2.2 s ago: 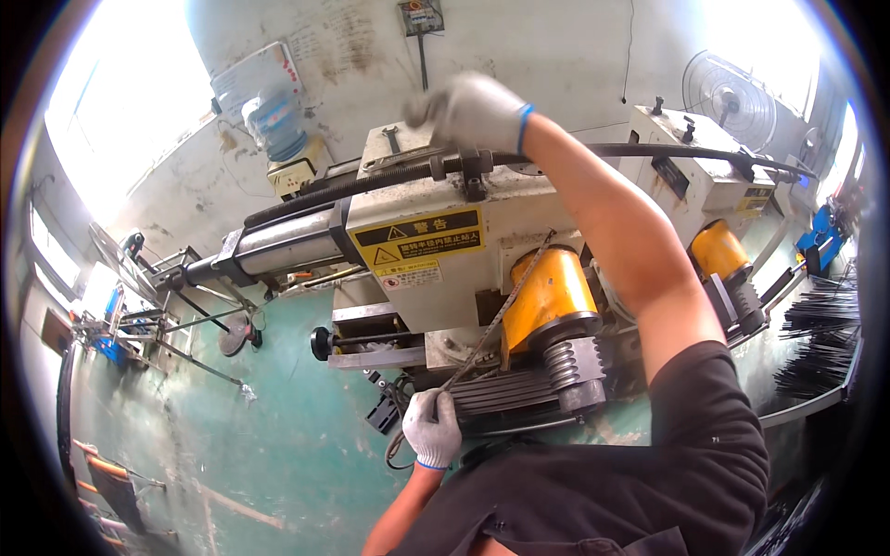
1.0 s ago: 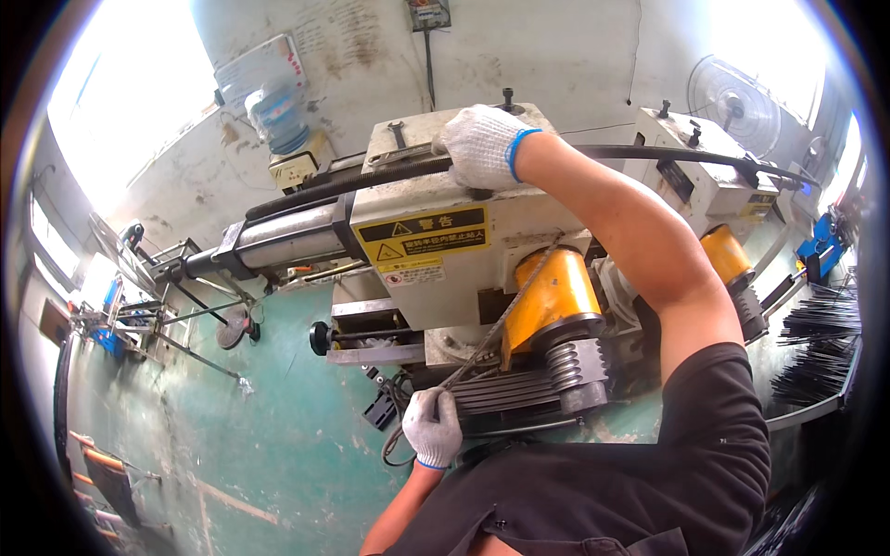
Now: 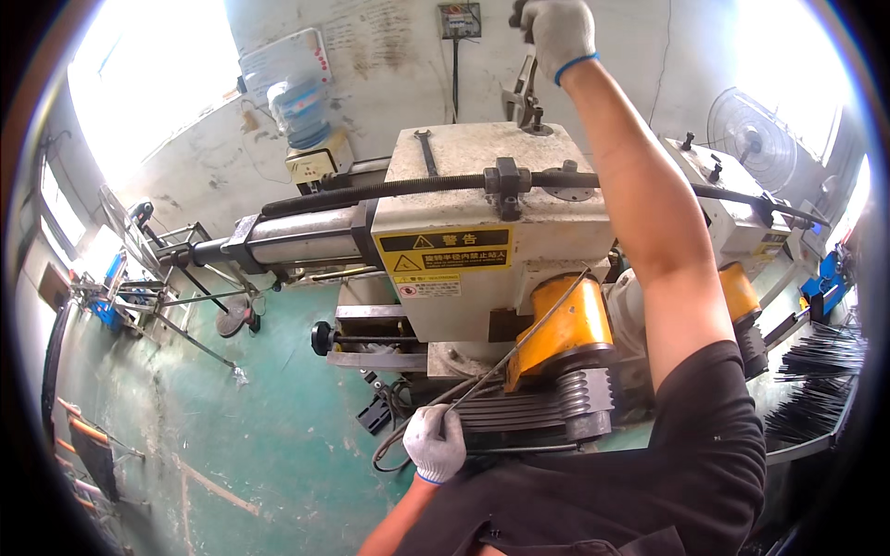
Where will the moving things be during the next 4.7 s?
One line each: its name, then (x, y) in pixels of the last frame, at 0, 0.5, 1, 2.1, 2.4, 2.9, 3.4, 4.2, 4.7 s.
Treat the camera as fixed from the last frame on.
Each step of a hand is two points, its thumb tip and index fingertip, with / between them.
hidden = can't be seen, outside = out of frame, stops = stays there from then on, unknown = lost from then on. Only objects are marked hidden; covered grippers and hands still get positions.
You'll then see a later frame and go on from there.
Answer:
large adjustable wrench: (526, 81) (470, 122) (467, 120) (529, 75) (548, 181) (531, 139) (505, 123) (511, 120) (507, 129)
right hand: (521, 3)/(524, 10) (474, 66)/(469, 66) (444, 1)/(448, 25) outside (680, 94)/(660, 141) (642, 25)/(616, 46) (514, 6)/(517, 15) outside (520, 17)/outside

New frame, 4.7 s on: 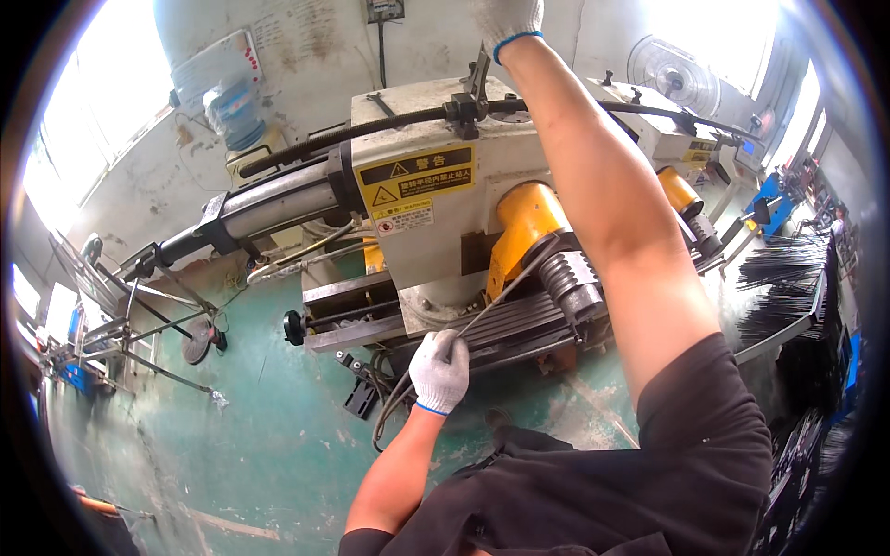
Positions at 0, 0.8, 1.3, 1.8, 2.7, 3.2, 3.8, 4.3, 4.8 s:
tape measure: (453, 338) (446, 338) (440, 354) (544, 393) (584, 343) (561, 331) (517, 334) stops
left hand: (458, 341)/(458, 336) (444, 340)/(442, 333) (440, 358)/(443, 352) (517, 396)/(517, 392) (561, 350)/(558, 347) (568, 338)/(555, 336) (542, 339)/(523, 335) stops
right hand: outside (379, 111)/(385, 95) (592, 257)/(590, 204) (689, 301)/(689, 287) (710, 261)/(707, 257) stops

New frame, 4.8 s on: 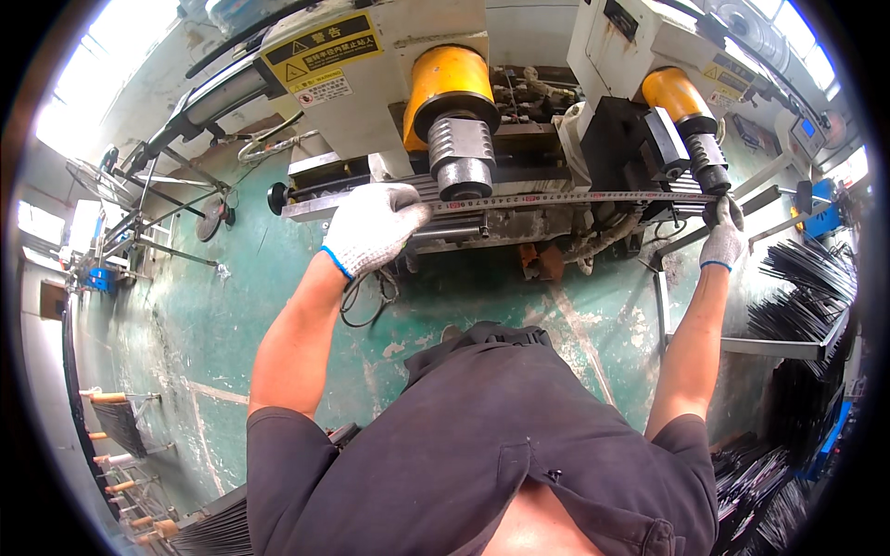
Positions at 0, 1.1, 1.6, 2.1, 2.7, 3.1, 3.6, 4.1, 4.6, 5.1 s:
tape measure: (427, 208) (466, 282) (485, 303) (446, 301) (468, 309) (432, 309) (455, 314) (458, 311) (494, 309) (490, 308)
left hand: (419, 212)/(411, 207) (454, 284)/(449, 288) (487, 304)/(477, 310) (447, 301)/(439, 309) (471, 308)/(462, 316) (439, 306)/(431, 313) (460, 313)/(451, 321) (462, 309)/(452, 317) (497, 308)/(485, 314) (496, 305)/(484, 316)
right hand: (724, 198)/(723, 195) (739, 262)/(736, 261) (671, 276)/(659, 274) (717, 291)/(701, 295) (647, 281)/(639, 284) (730, 293)/(724, 296) (630, 288)/(616, 294) (638, 284)/(623, 291) (595, 287)/(580, 294) (591, 286)/(575, 292)

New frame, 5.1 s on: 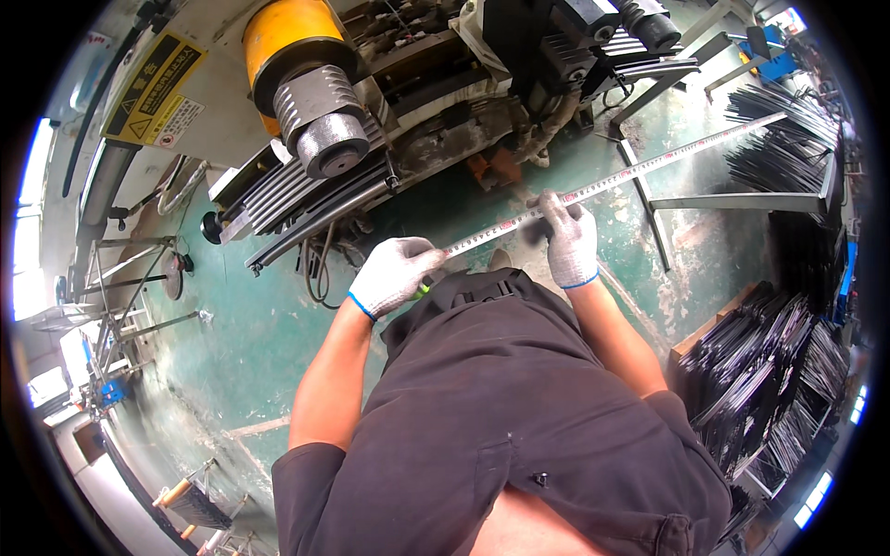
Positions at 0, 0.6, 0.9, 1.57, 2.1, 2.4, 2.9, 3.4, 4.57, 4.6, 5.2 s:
tape measure: (441, 259) (439, 257) (438, 258) (448, 255) (448, 251) (449, 250) (452, 248) (451, 250) (392, 250) (391, 249) (332, 236)
left hand: (446, 253)/(439, 267) (444, 253)/(438, 266) (442, 253)/(436, 266) (452, 252)/(442, 261) (451, 247)/(442, 260) (452, 246)/(442, 259) (456, 246)/(443, 260) (456, 247)/(447, 259) (390, 248)/(391, 255) (389, 246)/(389, 254) (324, 240)/(323, 239)
right hand: (547, 193)/(532, 204) (545, 192)/(531, 204) (544, 193)/(529, 204) (548, 196)/(534, 207) (545, 190)/(533, 203) (544, 188)/(531, 202) (547, 188)/(534, 200) (546, 189)/(535, 201) (627, 120)/(601, 130) (626, 117)/(599, 127) (667, 70)/(658, 70)

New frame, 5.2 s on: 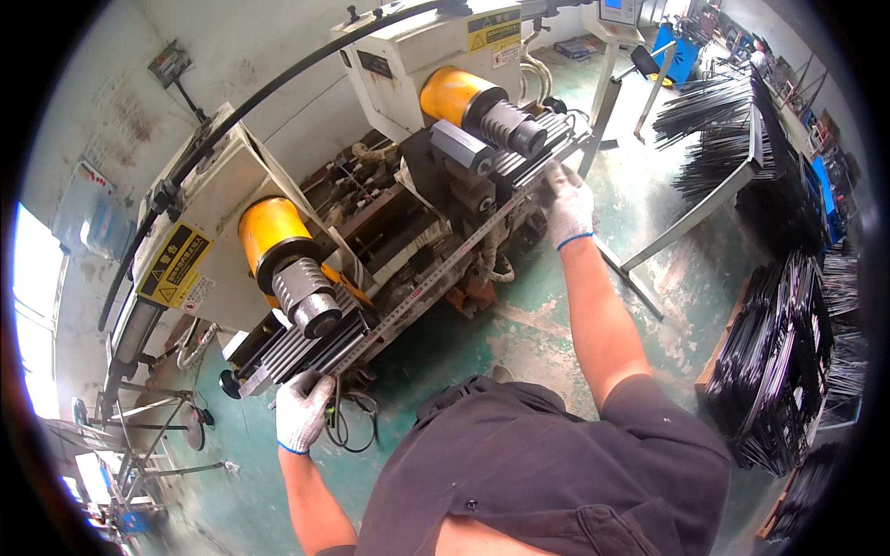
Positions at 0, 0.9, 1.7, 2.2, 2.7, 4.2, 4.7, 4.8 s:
tape measure: (331, 378) (308, 377) (312, 366) (311, 362) (308, 359) (285, 322) (284, 340) (284, 340)
left hand: (328, 384)/(327, 384) (306, 380)/(305, 382) (302, 373)/(301, 374) (299, 370)/(296, 369) (296, 368)/(295, 368) (297, 320)/(291, 316) (284, 356)/(273, 351) (323, 364)/(314, 358)
right hand: (549, 162)/(546, 164) (545, 143)/(544, 140) (557, 138)/(558, 136) (558, 138)/(558, 136) (557, 138)/(558, 136) (438, 322)/(434, 314) (538, 333)/(532, 330) (552, 322)/(546, 320)

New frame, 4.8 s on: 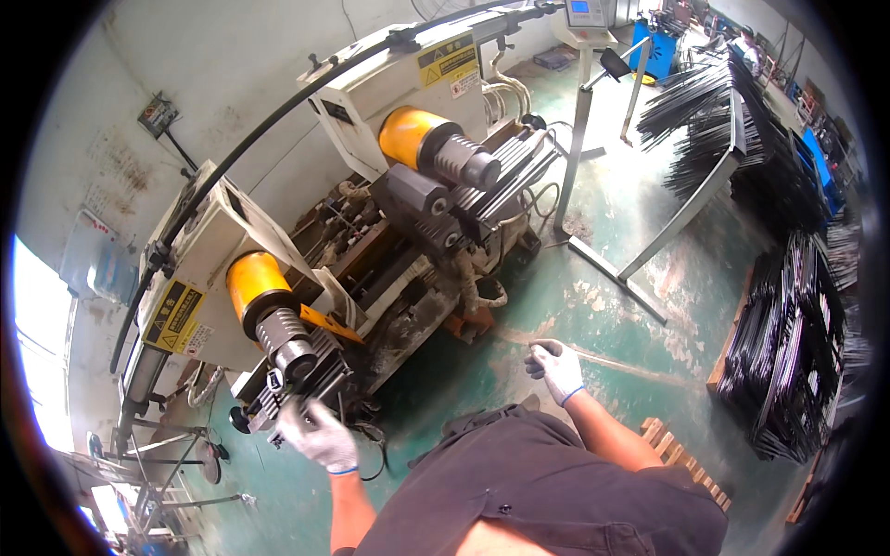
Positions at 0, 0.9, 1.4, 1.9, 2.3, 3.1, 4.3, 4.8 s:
small hex key: hidden hidden hidden hidden outside (594, 110) (595, 70) hidden
black metal stop plate: (613, 64) (613, 64) (613, 64) (613, 64) (613, 64) (613, 64) (613, 64) (602, 90)
left hand: (311, 400)/(302, 395) (410, 187)/(399, 180) (402, 210)/(386, 193) (390, 194)/(364, 211) (394, 181)/(372, 195) (583, 105)/(580, 109) (593, 66)/(587, 67) (620, 77)/(600, 72)
right hand: (535, 347)/(530, 345) (587, 159)/(580, 158) (460, 9)/(453, 8) (384, 51)/(371, 54) outside (600, 103)/(600, 106) (620, 49)/(614, 44) (593, 66)/(592, 72)

